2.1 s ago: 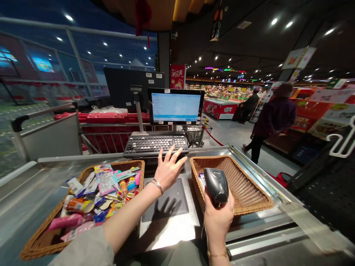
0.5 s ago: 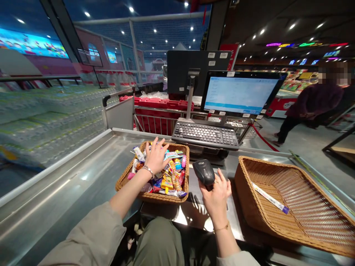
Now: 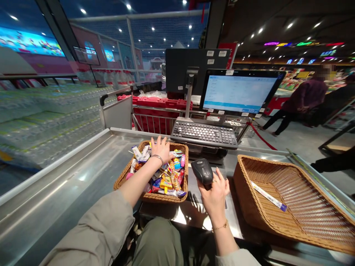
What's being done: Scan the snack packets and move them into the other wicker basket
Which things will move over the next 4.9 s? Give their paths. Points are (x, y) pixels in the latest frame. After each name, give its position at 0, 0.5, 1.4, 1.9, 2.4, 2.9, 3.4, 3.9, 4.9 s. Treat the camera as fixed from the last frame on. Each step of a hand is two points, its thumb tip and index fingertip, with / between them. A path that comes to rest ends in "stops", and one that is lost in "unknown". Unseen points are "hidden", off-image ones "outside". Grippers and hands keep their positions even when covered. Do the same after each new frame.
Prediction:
black handheld barcode scanner: (202, 171) (203, 172) (206, 173) (204, 173) (202, 175) (202, 175) (204, 174) (218, 173) (268, 183)
flat light-blue and pink snack packet: (172, 154) (173, 154) (183, 144) (191, 151) (193, 154) (193, 153) (194, 153) (203, 153) (230, 157)
left hand: (175, 155)/(171, 144) (174, 156)/(169, 153) (174, 146)/(179, 140) (178, 151)/(184, 144) (182, 154)/(187, 146) (183, 154)/(189, 146) (183, 153)/(190, 146) (192, 153)/(198, 145) (222, 156)/(232, 148)
right hand: (201, 180)/(203, 177) (202, 181)/(204, 177) (203, 181)/(208, 175) (206, 183)/(207, 180) (205, 184)/(206, 178) (206, 183)/(206, 178) (206, 183)/(207, 179) (215, 182)/(221, 175) (252, 184)/(270, 185)

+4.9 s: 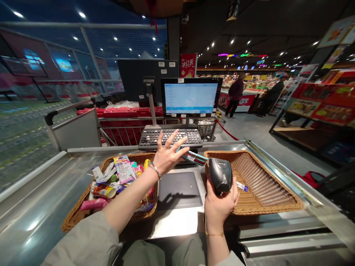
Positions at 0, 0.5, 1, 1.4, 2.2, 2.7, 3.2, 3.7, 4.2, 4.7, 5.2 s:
black handheld barcode scanner: (220, 175) (239, 181) (223, 178) (211, 176) (167, 171) (163, 176) stops
flat light-blue and pink snack packet: (195, 157) (217, 160) (243, 188) stops
orange-yellow wrapped lollipop: hidden hidden hidden hidden hidden hidden hidden hidden (131, 173) (130, 180) (129, 185)
left hand: (184, 158)/(189, 150) (206, 156)/(213, 152) (215, 158)/(220, 146) (187, 164)/(186, 147) (134, 177)/(133, 162) (136, 189)/(141, 174) (143, 193)/(145, 187) (127, 174)/(129, 174) (122, 160)/(123, 164) (127, 165)/(125, 172) (127, 175)/(129, 167)
right hand: (208, 179)/(222, 176) (223, 182)/(244, 184) unknown

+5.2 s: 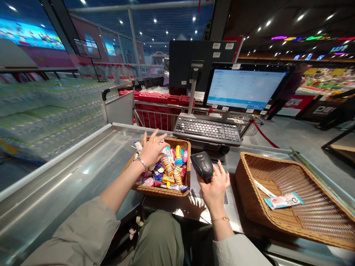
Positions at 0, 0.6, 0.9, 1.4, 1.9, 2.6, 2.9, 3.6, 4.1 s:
black handheld barcode scanner: (202, 165) (203, 166) (201, 168) (195, 172) (196, 173) (196, 174) (197, 173) (196, 174) (198, 171)
orange-yellow wrapped lollipop: (166, 163) (169, 165) (172, 158) (179, 151) (181, 152) (181, 150) (181, 149) (181, 149) (184, 143)
left hand: (165, 154)/(168, 147) (165, 164)/(165, 162) (167, 155)/(167, 154) (177, 146)/(178, 146) (180, 142)/(180, 144) (178, 141)/(179, 143) (178, 142)/(178, 143) (178, 140)/(179, 142) (178, 138)/(182, 138)
right hand: (198, 173)/(204, 167) (199, 173)/(204, 168) (199, 176)/(203, 169) (197, 181)/(198, 174) (198, 181)/(198, 176) (199, 182)/(198, 177) (198, 181)/(199, 178) (198, 181)/(199, 178) (200, 180)/(202, 176)

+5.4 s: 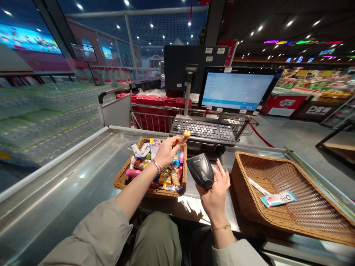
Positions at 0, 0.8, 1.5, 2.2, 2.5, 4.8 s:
black handheld barcode scanner: (200, 170) (225, 169) (221, 169) (219, 170) (218, 171) hidden
orange-yellow wrapped lollipop: (184, 138) (200, 141) (204, 145) (202, 144) (201, 142) hidden
left hand: (185, 144)/(185, 141) (204, 145)/(205, 142) (206, 151)/(204, 149) (203, 148)/(202, 145) (201, 145)/(200, 145) (228, 167)/(234, 147)
right hand: (198, 179)/(204, 170) (217, 177)/(230, 166) (215, 177)/(222, 170) (212, 178)/(222, 169) (211, 179)/(221, 171) unknown

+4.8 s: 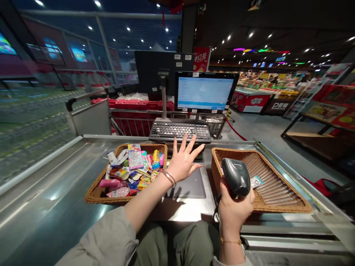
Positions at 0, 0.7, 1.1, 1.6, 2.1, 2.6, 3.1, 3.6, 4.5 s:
black handheld barcode scanner: hidden (182, 165) (180, 169) (180, 168) (170, 175) stops
orange-yellow wrapped lollipop: hidden (154, 182) (154, 184) (148, 171) (148, 162) (153, 156) (155, 155) stops
left hand: (201, 164)/(204, 145) (152, 179)/(159, 170) (155, 181)/(154, 178) (144, 168)/(142, 166) (143, 159)/(140, 159) (149, 153)/(145, 154) (151, 151)/(149, 152) unknown

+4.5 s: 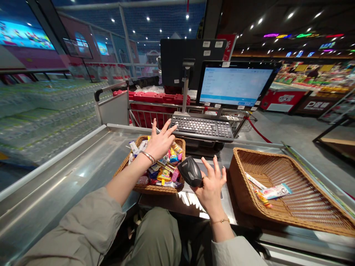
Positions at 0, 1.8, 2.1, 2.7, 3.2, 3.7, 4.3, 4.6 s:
black handheld barcode scanner: (190, 171) hidden (285, 185) (220, 156) (194, 162) (191, 162) (193, 162) (195, 161)
orange-yellow wrapped lollipop: (176, 148) (264, 176) (262, 182) (258, 195) stops
flat pink snack packet with yellow top: (154, 146) (154, 146) (154, 146) (154, 146) (154, 146) (157, 152) (163, 152) (172, 151)
left hand: (172, 140)/(173, 143) (272, 156)/(287, 147) (243, 155)/(250, 144) (178, 154)/(180, 143) (150, 153)/(160, 143) (148, 152)/(164, 148) (159, 157)/(166, 148) (170, 156)/(172, 145)

